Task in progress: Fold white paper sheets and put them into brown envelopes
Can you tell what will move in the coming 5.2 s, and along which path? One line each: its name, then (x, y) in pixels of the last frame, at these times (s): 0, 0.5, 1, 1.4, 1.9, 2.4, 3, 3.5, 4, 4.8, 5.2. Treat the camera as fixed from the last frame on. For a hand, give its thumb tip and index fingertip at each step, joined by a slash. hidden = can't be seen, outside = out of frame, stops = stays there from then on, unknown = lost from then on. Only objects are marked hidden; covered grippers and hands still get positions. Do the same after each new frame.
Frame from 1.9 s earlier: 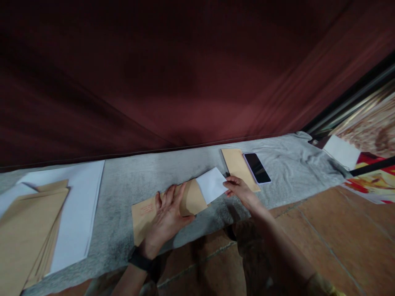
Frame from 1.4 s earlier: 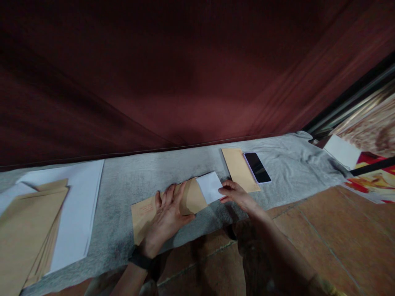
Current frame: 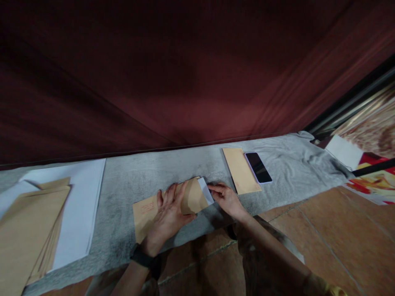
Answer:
left hand: (191, 212)/(186, 183) (191, 212)/(186, 183) (191, 212)/(186, 183) (191, 212)/(187, 184) (190, 213)/(191, 188) (190, 213)/(191, 189) (190, 214)/(192, 190) (190, 214)/(189, 185) (191, 213)/(189, 182) (189, 216)/(202, 202) (191, 215)/(203, 205)
right hand: (213, 194)/(205, 188) (210, 195)/(201, 190) (207, 196)/(199, 192) (207, 197)/(199, 192) (206, 197)/(198, 193) (206, 197)/(198, 196) (207, 197)/(199, 195) (207, 195)/(200, 196) (204, 197)/(205, 202) (209, 184)/(204, 181) (205, 184)/(201, 181)

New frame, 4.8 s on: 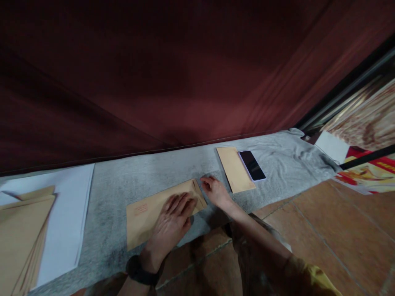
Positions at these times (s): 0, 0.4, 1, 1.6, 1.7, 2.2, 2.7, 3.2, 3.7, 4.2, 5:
brown envelope: (165, 213) (164, 213) (167, 207) (174, 186) (174, 186) (171, 188) stops
left hand: (184, 218)/(196, 204) (186, 217)/(198, 207) (181, 209)/(189, 192) (187, 212)/(194, 198) (187, 213)/(193, 204) (182, 224)/(186, 217) (176, 228)/(180, 222) (174, 224)/(179, 222) (174, 223)/(178, 224) (180, 232)/(194, 211) (184, 243)/(182, 222)
right hand: (203, 185)/(198, 182) (200, 185)/(196, 183) (199, 189)/(198, 186) (199, 202)/(196, 196) (199, 205)/(196, 198) (206, 203)/(196, 201) (198, 205)/(195, 207) (197, 202)/(198, 203) (198, 201)/(199, 201) (198, 200)/(199, 200) (200, 196)/(197, 194)

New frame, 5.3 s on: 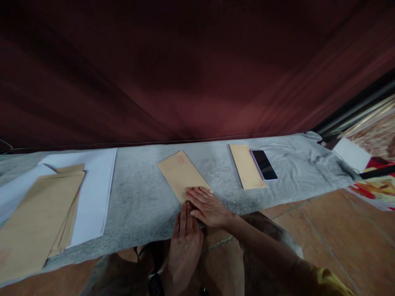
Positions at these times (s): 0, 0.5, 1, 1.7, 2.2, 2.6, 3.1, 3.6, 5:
brown envelope: (185, 178) (184, 179) (183, 179) (184, 180) (188, 172) (200, 164) (186, 176) (185, 182) hidden
left hand: (196, 229)/(195, 213) (195, 230)/(191, 212) (193, 226)/(192, 211) (182, 200)/(175, 193) (190, 193)/(189, 188) (191, 194)/(190, 189) (190, 196)/(189, 192) (181, 189)/(178, 187) (184, 192)/(181, 188)
right hand: (191, 215)/(185, 196) (197, 198)/(194, 182) (202, 192)/(202, 176) (201, 210)/(195, 193) (208, 196)/(200, 181) (217, 182)/(208, 175) (206, 193)/(202, 190) (210, 195)/(205, 190) unknown

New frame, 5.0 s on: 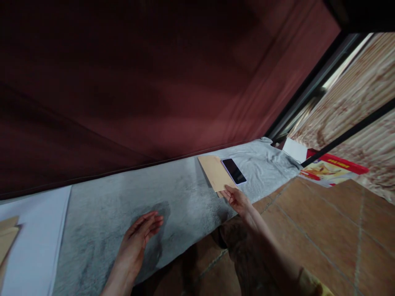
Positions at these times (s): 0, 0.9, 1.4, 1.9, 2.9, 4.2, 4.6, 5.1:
brown envelope: (4, 245) (4, 245) (4, 245) (4, 245) outside hidden (167, 249) (169, 204)
left hand: (158, 218)/(156, 214) (157, 217)/(157, 215) (160, 216)/(159, 215) (165, 214)/(165, 215) outside unknown

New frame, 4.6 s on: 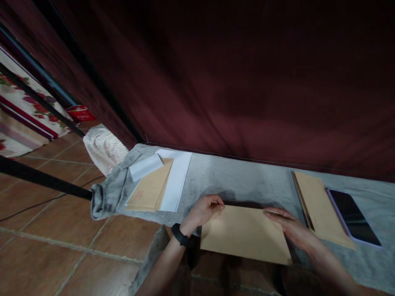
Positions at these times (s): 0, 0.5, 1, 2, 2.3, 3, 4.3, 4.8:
brown envelope: (244, 233) (250, 197) (246, 195) (247, 195) (245, 192) (245, 193) (240, 194) (240, 194)
left hand: (224, 206)/(223, 207) (234, 204)/(229, 191) (249, 230)/(248, 207) (246, 227)/(248, 208) (244, 224)/(246, 205) (242, 221)/(239, 201) (166, 186)/(165, 180) (161, 187)/(162, 182)
right hand: (267, 211)/(261, 211) (269, 209)/(266, 206) (261, 225)/(259, 199) (262, 224)/(257, 203) (260, 221)/(256, 202) unknown

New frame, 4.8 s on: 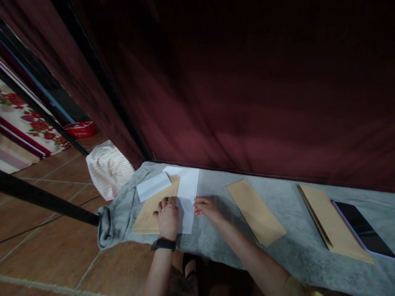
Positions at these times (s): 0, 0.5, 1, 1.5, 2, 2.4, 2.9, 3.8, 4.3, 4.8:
white paper sheet: (185, 197) (185, 197) (184, 196) (186, 193) (233, 202) (245, 224) (235, 226) (240, 216) stops
left hand: (173, 206)/(173, 200) (173, 207)/(173, 201) (172, 206)/(173, 200) (173, 202)/(174, 200) (200, 199)/(201, 195) (228, 213)/(224, 203) (222, 213)/(219, 206) (222, 225)/(224, 225) unknown
right hand: (194, 205)/(194, 203) (193, 202)/(191, 200) (191, 204)/(188, 203) (195, 201)/(191, 205) (254, 211)/(248, 210) (273, 220)/(265, 211) (270, 240)/(256, 225) (266, 221)/(259, 228) (264, 222)/(259, 222) (265, 220)/(267, 229)

